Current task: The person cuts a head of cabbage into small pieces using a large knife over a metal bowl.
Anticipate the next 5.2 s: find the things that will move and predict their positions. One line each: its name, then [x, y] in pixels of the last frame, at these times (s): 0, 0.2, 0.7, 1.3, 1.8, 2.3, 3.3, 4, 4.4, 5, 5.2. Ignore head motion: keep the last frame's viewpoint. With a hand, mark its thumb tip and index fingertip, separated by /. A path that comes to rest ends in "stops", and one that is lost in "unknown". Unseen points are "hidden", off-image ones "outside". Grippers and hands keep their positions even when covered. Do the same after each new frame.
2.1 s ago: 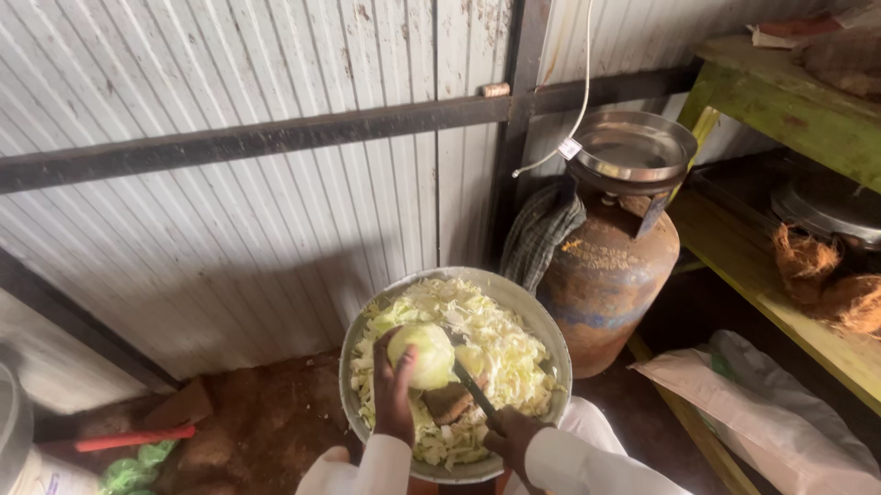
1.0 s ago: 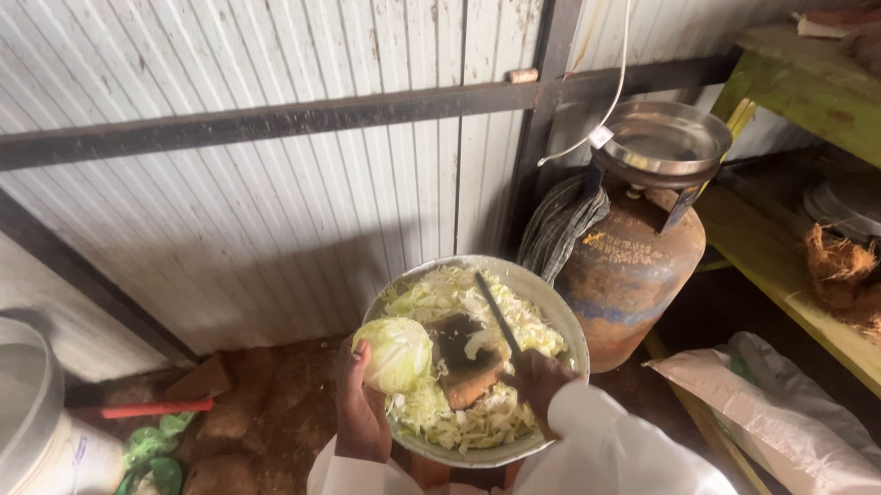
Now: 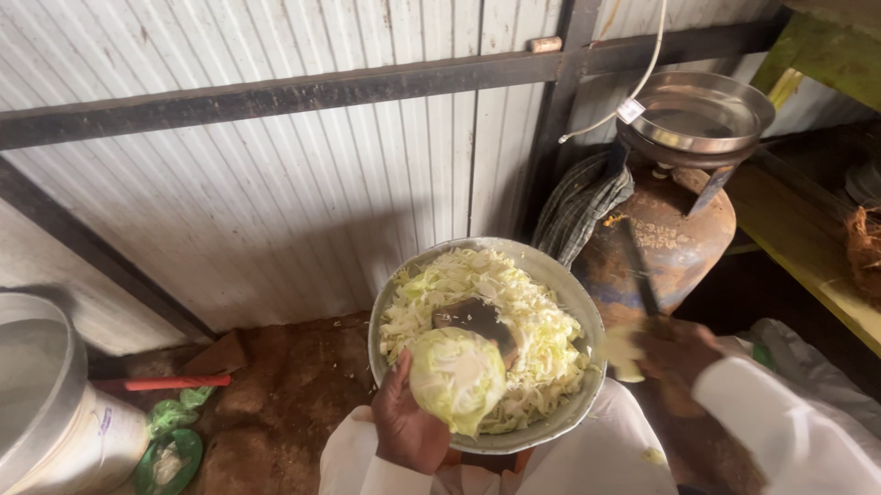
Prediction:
large knife with wooden handle: [648, 302] [717, 347] [724, 417] [706, 400] [703, 381] [652, 389] [577, 371] [486, 285] [468, 293] [479, 278] [482, 273]
pale green cabbage: [457, 377] [490, 383] [515, 381] [511, 366] [490, 351] [491, 337] [478, 326] [469, 323] [466, 323] stops
cabbage stem-end slice: [622, 351] [692, 398] [721, 468] hidden hidden hidden hidden hidden hidden hidden hidden
left hand: [398, 354]/[445, 330] [434, 360]/[485, 340] [464, 352]/[511, 329] [470, 353]/[493, 334] [452, 349]/[484, 314] [517, 381]/[475, 290] [513, 356]/[460, 280] [500, 357]/[447, 293] [497, 355]/[443, 294] [497, 352]/[444, 293] [491, 350]/[436, 292]
right hand: [640, 336]/[641, 335] [703, 383]/[711, 392] [708, 444]/[721, 439] [706, 445]/[714, 432] [706, 434]/[706, 428] [673, 447]/[673, 400] [594, 429]/[588, 411] [478, 342]/[502, 315] [481, 325]/[496, 303] [478, 319]/[478, 296] [502, 308]/[516, 293]

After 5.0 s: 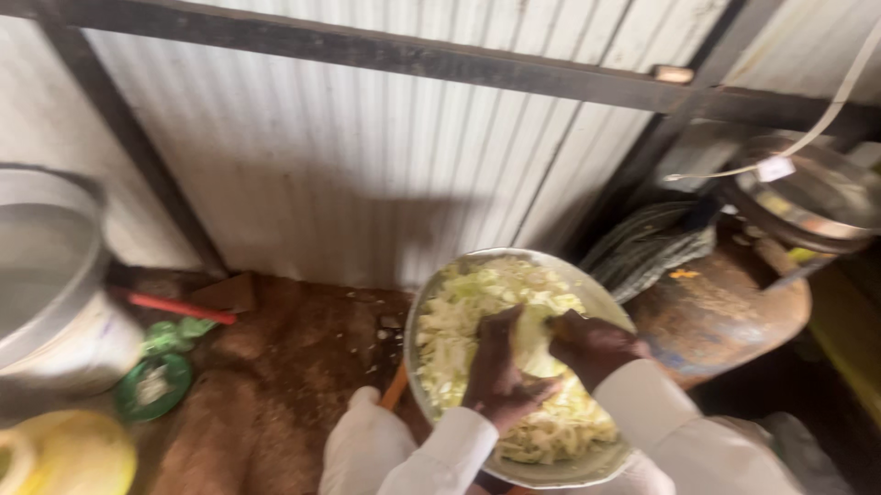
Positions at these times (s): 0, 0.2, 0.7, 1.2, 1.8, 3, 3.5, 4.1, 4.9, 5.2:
large knife with wooden handle: [546, 296] [549, 292] [591, 328] [678, 338] [839, 491] [713, 436] [634, 393] [577, 374] stops
pale green cabbage: [533, 341] [528, 340] [538, 343] [535, 330] [547, 344] [547, 340] [557, 340] [548, 344] stops
cabbage outer leaf piece: hidden hidden [571, 351] [626, 382] outside hidden hidden hidden hidden hidden
left hand: [560, 381]/[521, 304] [555, 378]/[511, 300] [555, 379]/[518, 307] [561, 366]/[515, 299] [560, 383]/[531, 306] [553, 380]/[529, 303] [565, 371]/[539, 301] [538, 372]/[540, 314] [547, 370]/[541, 316] [555, 369]/[544, 318]
right hand: [545, 340]/[547, 316] [564, 334]/[579, 321] [590, 364]/[607, 358] [666, 392]/[663, 386] outside [714, 490]/[709, 471] [637, 455]/[632, 426] [572, 420]/[566, 407] [564, 414]/[561, 401] [565, 409]/[565, 404]

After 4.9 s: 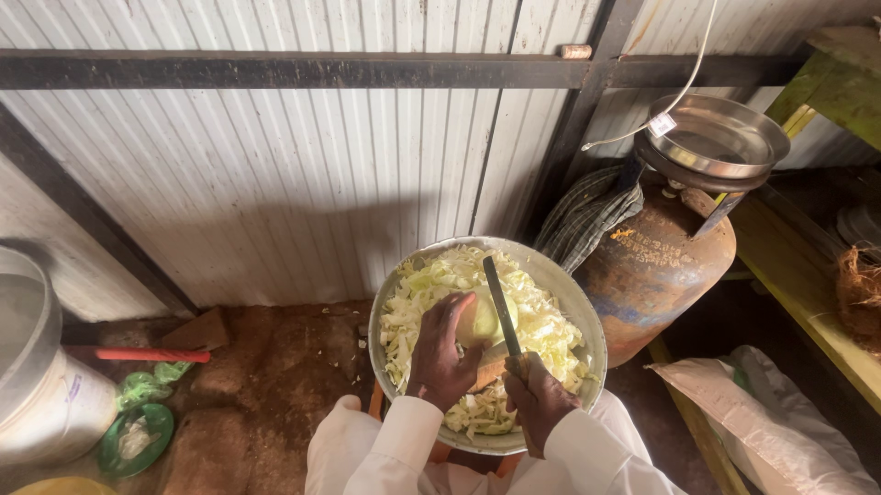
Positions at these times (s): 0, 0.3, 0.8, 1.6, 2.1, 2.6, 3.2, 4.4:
large knife with wooden handle: [511, 340] [514, 340] [503, 322] [513, 372] [515, 366] [513, 341] [498, 337] [509, 364]
pale green cabbage: [476, 320] [479, 319] [488, 318] [486, 325] [488, 316] [494, 314] [493, 320] [505, 312]
left hand: [484, 342]/[470, 293] [489, 339]/[473, 295] [481, 346]/[472, 300] [494, 356]/[459, 302] [482, 351]/[461, 299] [479, 335]/[463, 293] [471, 337]/[460, 300] [409, 343]/[381, 310]
right hand: [510, 381]/[509, 370] [510, 376]/[512, 371] [501, 356]/[515, 354] [509, 371]/[522, 369] [517, 398]/[523, 390] [516, 383]/[525, 376] [512, 379]/[502, 367] [512, 399]/[524, 389]

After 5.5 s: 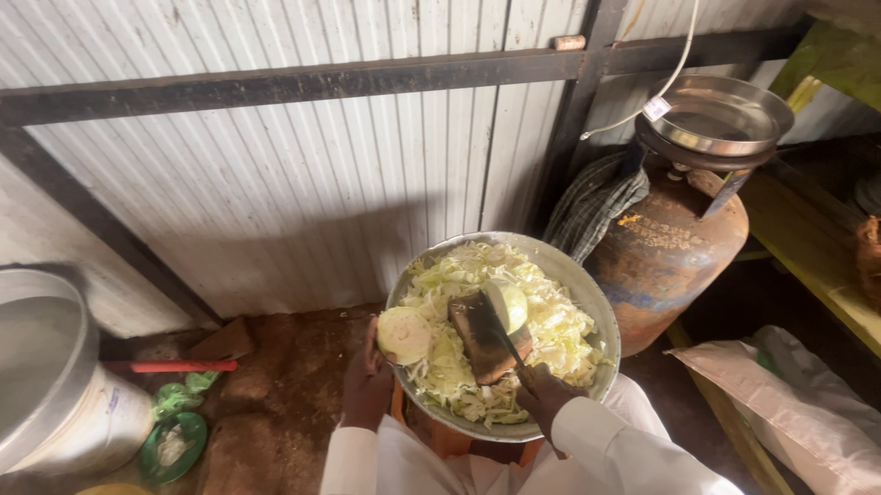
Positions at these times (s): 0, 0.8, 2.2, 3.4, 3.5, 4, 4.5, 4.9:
large knife with wooden handle: [515, 356] [516, 362] [587, 381] [525, 339] [525, 343] [526, 350] [542, 329] [528, 347]
pale green cabbage: [507, 305] [507, 305] [497, 317] [501, 323] [499, 319] [493, 326] stops
left hand: [395, 354]/[376, 319] [377, 335]/[358, 307] [485, 311]/[497, 284] [513, 343]/[500, 297] [520, 348]/[498, 304] [490, 343]/[494, 302] stops
right hand: [523, 394]/[535, 393] [526, 402]/[529, 394] [585, 419]/[579, 415] [528, 374]/[530, 373] [532, 385]/[539, 386] [529, 384]/[534, 379] [540, 352]/[540, 345] [530, 377]/[535, 373]

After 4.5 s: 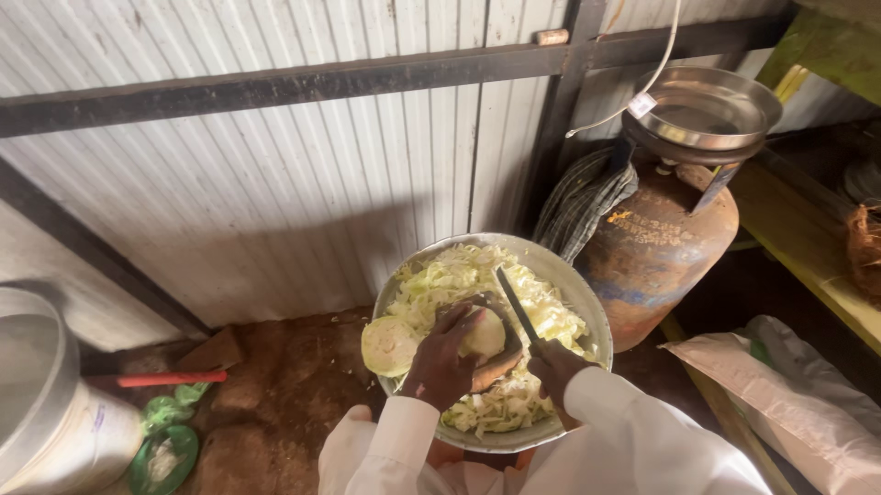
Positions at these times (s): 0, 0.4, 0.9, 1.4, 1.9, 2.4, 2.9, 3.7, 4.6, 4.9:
large knife with wooden handle: [530, 334] [516, 354] [506, 341] [528, 358] [519, 356] [513, 354] [508, 345] [534, 347] [499, 332] [512, 363]
right hand: [529, 359]/[529, 351] [519, 385]/[524, 381] [501, 366]/[510, 357] [538, 393]/[552, 390] [522, 384]/[529, 387] [513, 384]/[529, 393] [512, 387]/[527, 383] [538, 376]/[539, 367] [503, 369]/[508, 359] [513, 403]/[519, 388]

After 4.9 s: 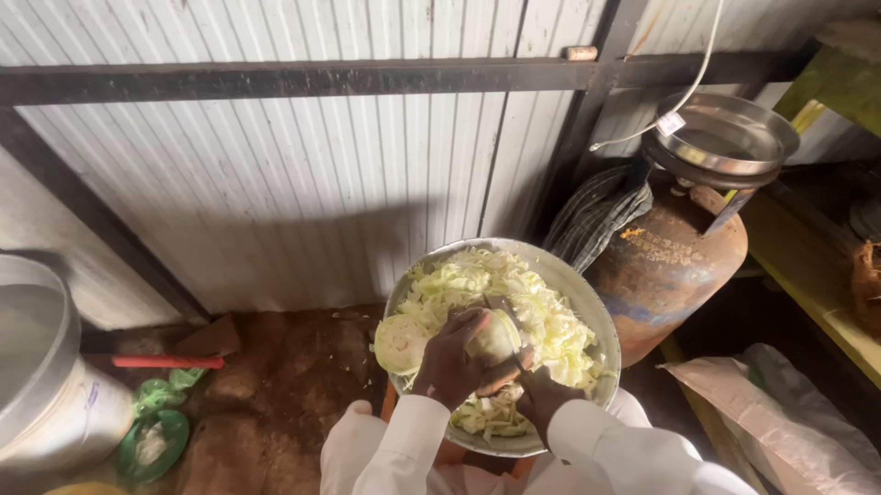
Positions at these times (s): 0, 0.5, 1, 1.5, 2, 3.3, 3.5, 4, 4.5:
large knife with wooden handle: [522, 360] [514, 338] [536, 357] [543, 361] [531, 338] [512, 342] [524, 351] [519, 342] [532, 338]
right hand: [521, 399]/[526, 385] [516, 370]/[520, 362] [537, 391]/[545, 386] [542, 389]/[551, 380] [540, 365]/[553, 359] [515, 368]/[524, 360] [520, 391]/[526, 379] [520, 382]/[525, 375] [541, 366]/[544, 367]

